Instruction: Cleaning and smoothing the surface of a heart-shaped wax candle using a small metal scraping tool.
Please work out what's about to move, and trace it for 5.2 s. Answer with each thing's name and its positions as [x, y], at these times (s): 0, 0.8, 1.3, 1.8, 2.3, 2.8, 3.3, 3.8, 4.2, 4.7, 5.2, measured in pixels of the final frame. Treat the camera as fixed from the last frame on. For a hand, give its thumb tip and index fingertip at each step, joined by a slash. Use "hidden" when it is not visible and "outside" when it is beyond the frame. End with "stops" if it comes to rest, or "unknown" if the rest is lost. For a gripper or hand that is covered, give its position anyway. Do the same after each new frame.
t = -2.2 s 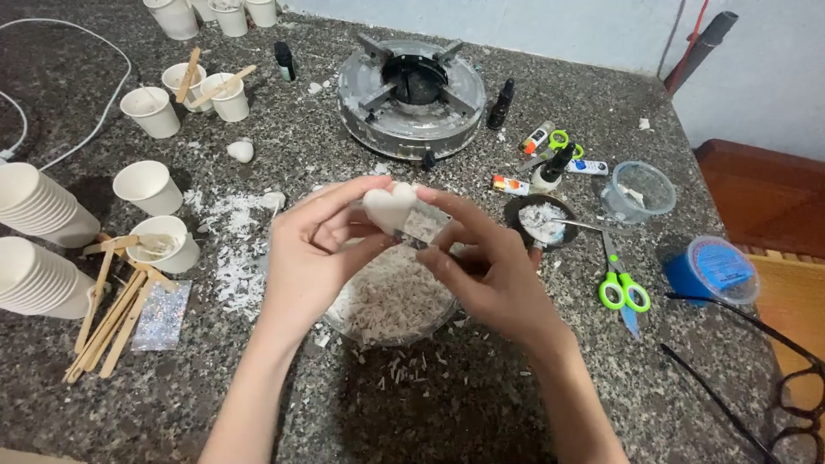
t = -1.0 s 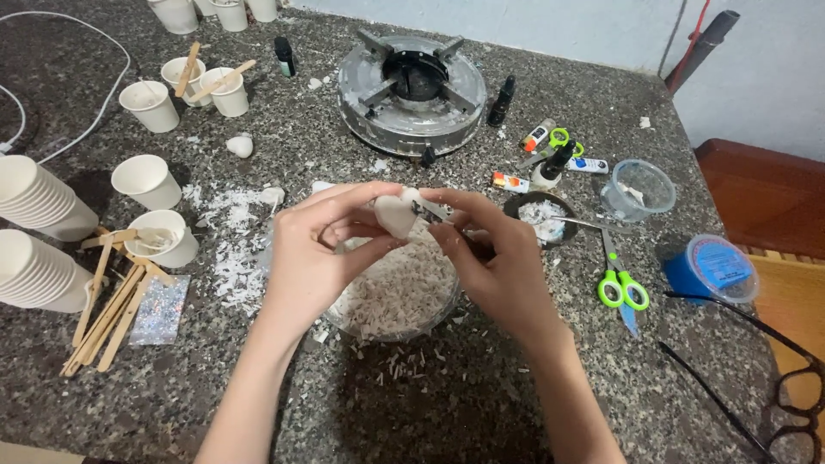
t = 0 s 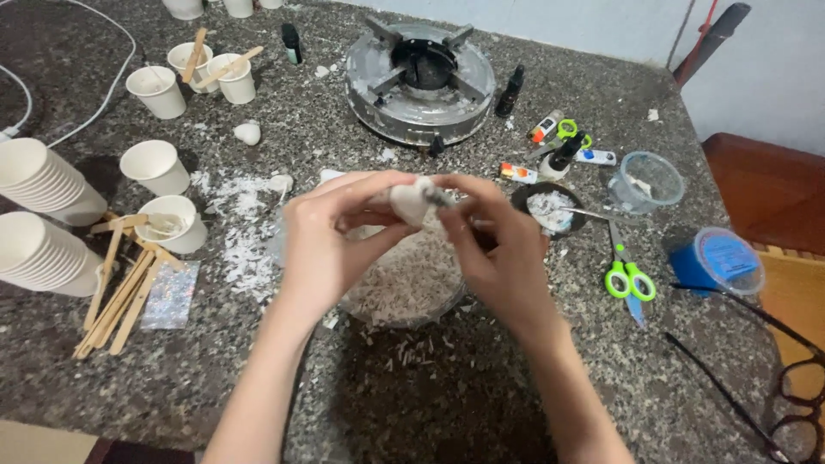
white heart-shaped wax candle: [411, 202] [415, 201] [413, 201] [407, 198] [411, 202] [399, 189] [402, 195] [401, 198] [401, 198] [401, 200] [410, 209]
small metal scraping tool: [440, 200] [440, 199] [441, 197] [431, 198] [434, 197] [447, 200] [437, 210] [425, 224] [425, 224] [430, 217] [444, 200]
left hand: [413, 230]/[411, 176] [425, 219]/[416, 172] [427, 221]/[416, 176] [415, 211]/[409, 176] [422, 220]/[412, 179] [424, 224]/[395, 165] [423, 233]/[402, 165] [411, 237]/[409, 175] [415, 241]/[409, 176] [413, 240]/[408, 176] [418, 246]/[417, 185]
right hand: [440, 211]/[436, 178] [444, 207]/[438, 181] [446, 211]/[433, 170] [438, 215]/[433, 172] [442, 211]/[440, 176] [454, 214]/[444, 172] [438, 228]/[439, 165] [433, 236]/[427, 169] [431, 238]/[427, 173] [436, 237]/[428, 174] [455, 218]/[438, 194]

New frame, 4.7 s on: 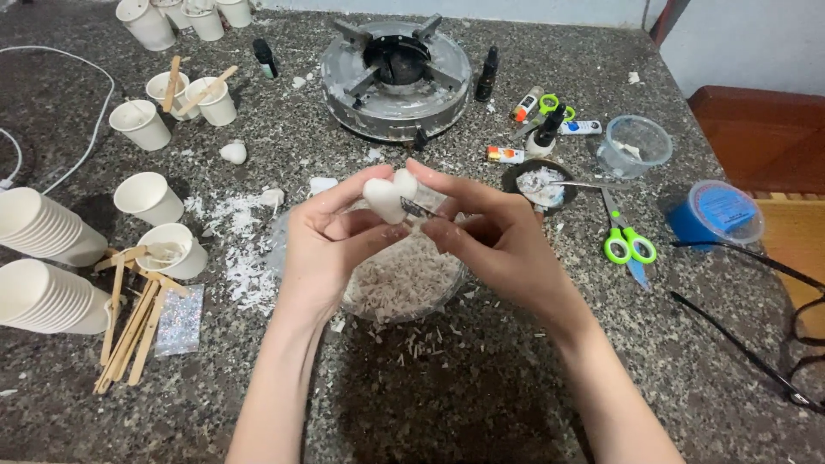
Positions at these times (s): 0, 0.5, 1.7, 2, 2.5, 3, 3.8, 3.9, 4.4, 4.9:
white heart-shaped wax candle: [388, 196] [398, 204] [403, 206] [399, 204] [397, 201] [397, 201] [378, 194] [388, 201] [394, 207] [391, 195]
small metal scraping tool: [416, 209] [429, 190] [435, 196] [428, 200] [424, 201] [421, 200] [399, 215] [417, 197] [419, 197] [404, 223]
left hand: [405, 234]/[391, 172] [410, 239]/[401, 179] [409, 233]/[403, 184] [408, 233]/[399, 182] [405, 222]/[394, 181] [407, 221]/[396, 183] [394, 221]/[382, 176] [400, 231]/[389, 181] [400, 235]/[391, 187] [399, 227]/[392, 166]
right hand: [425, 227]/[410, 166] [442, 206]/[422, 185] [443, 212]/[421, 182] [438, 213]/[420, 188] [434, 216]/[412, 174] [431, 216]/[411, 175] [408, 229]/[386, 200] [422, 211]/[405, 173] [430, 214]/[407, 184] [416, 235]/[397, 166]

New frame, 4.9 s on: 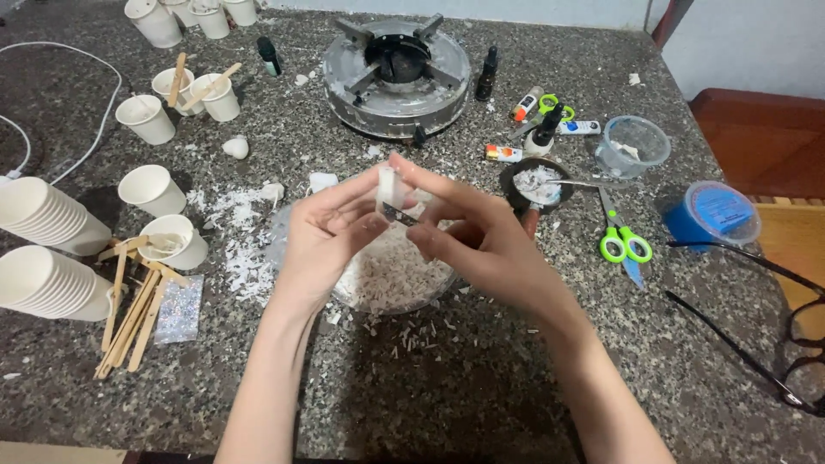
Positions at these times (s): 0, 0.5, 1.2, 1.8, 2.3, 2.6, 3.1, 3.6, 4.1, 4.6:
white heart-shaped wax candle: [388, 189] [393, 202] [401, 205] [393, 192] [387, 187] [393, 193] [387, 189] [382, 190] [363, 167] [378, 182]
small metal scraping tool: [400, 215] [402, 205] [412, 187] [411, 191] [401, 199] [407, 189] [402, 196] [396, 199] [458, 246] [425, 179]
left hand: [395, 220]/[390, 161] [401, 228]/[397, 172] [403, 233]/[402, 173] [397, 222]/[389, 165] [392, 215]/[383, 167] [400, 221]/[395, 185] [394, 215]/[385, 177] [391, 209]/[381, 175] [357, 196]/[353, 138] [352, 217]/[374, 148]
right hand: [410, 227]/[393, 160] [413, 222]/[395, 161] [425, 206]/[403, 165] [418, 209]/[399, 168] [412, 217]/[391, 169] [416, 210]/[399, 185] [416, 214]/[393, 173] [410, 219]/[385, 168] [442, 184]/[423, 134] [430, 195]/[416, 177]

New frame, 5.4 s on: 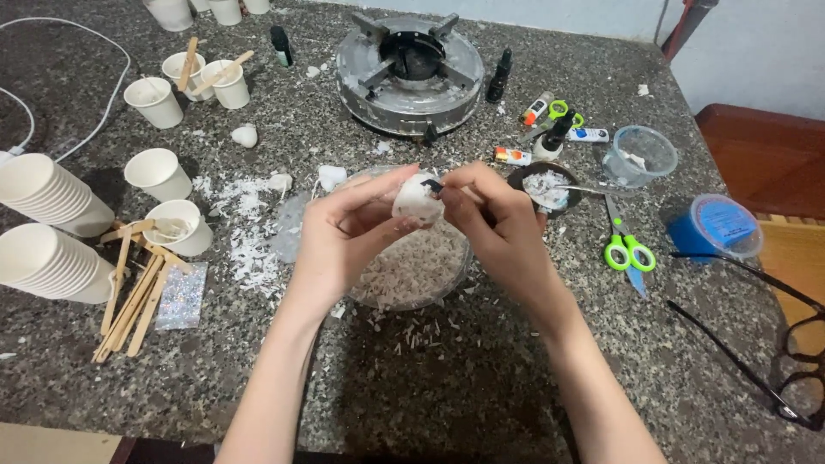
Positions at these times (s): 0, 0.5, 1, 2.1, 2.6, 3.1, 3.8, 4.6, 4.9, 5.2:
small metal scraping tool: [434, 188] [433, 201] [438, 182] [431, 200] [430, 192] [428, 200] [432, 183] [436, 189] [423, 198] [418, 196]
right hand: [445, 193]/[436, 202] [446, 206]/[441, 215] [453, 189]/[437, 200] [437, 204]/[427, 213] [438, 197]/[428, 196] [437, 206]/[426, 211] [443, 192]/[431, 193] [446, 196]/[436, 218] [432, 206]/[423, 171] [432, 202]/[421, 184]

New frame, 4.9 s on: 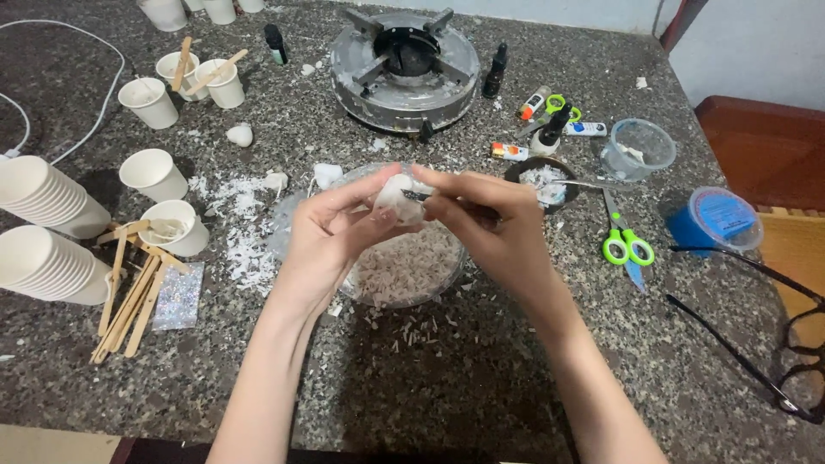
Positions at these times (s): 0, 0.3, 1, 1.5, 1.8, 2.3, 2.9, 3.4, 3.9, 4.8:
white heart-shaped wax candle: [401, 198] [399, 200] [395, 204] [397, 208] [394, 205] [387, 192] [392, 189] [384, 185] [389, 181] [373, 183]
small metal scraping tool: [416, 196] [411, 194] [406, 191] [406, 194] [407, 195] [433, 166] [406, 186] [434, 189] [422, 176] [410, 183]
left hand: [397, 217]/[400, 169] [394, 217]/[403, 172] [388, 213]/[399, 167] [386, 212]/[399, 173] [386, 205]/[391, 168] [395, 218]/[384, 161] [391, 221]/[388, 154] [363, 187]/[378, 148] [391, 212]/[380, 143] [379, 195]/[366, 161]
right hand: [426, 204]/[416, 169] [426, 200]/[414, 182] [423, 198]/[411, 184] [421, 204]/[410, 186] [418, 205]/[406, 181] [446, 174]/[430, 199] [424, 197]/[402, 221] [441, 182]/[423, 151] [433, 189]/[414, 162] [426, 195]/[406, 178]

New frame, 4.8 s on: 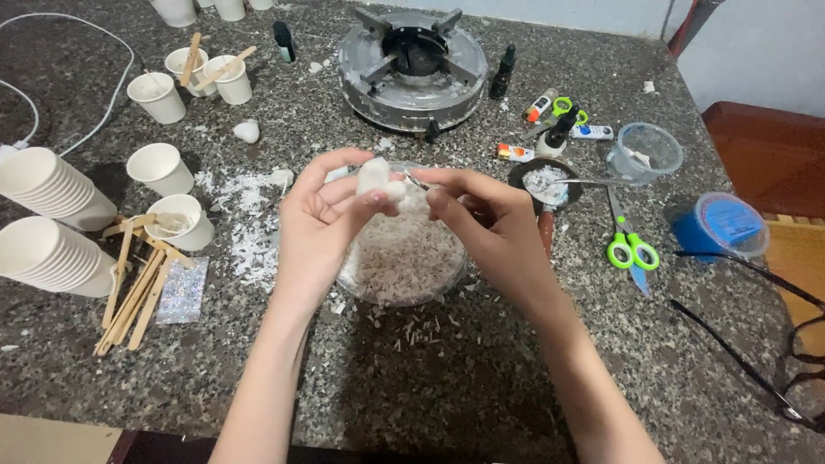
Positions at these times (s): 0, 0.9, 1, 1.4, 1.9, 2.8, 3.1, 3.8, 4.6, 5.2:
white heart-shaped wax candle: [379, 180] [393, 197] [393, 197] [398, 208] [393, 206] [388, 189] [386, 188] [385, 194] [389, 196] [378, 180]
small metal scraping tool: [416, 182] [411, 200] [411, 198] [417, 208] [420, 210] [403, 207] [405, 197] [401, 197] [404, 206] [432, 173]
left hand: [385, 193]/[373, 159] [390, 208]/[385, 183] [391, 208]/[385, 186] [394, 216]/[391, 188] [390, 208]/[385, 207] [378, 189]/[380, 187] [382, 192]/[380, 191] [372, 190]/[375, 206] [376, 193]/[379, 211] [377, 193]/[370, 159]
right hand: [433, 194]/[413, 177] [421, 216]/[406, 191] [421, 215]/[409, 191] [432, 223]/[412, 195] [432, 226]/[412, 195] [411, 213]/[397, 182] [414, 205]/[401, 182] [411, 213]/[397, 187] [419, 220]/[402, 194] [443, 184]/[414, 162]

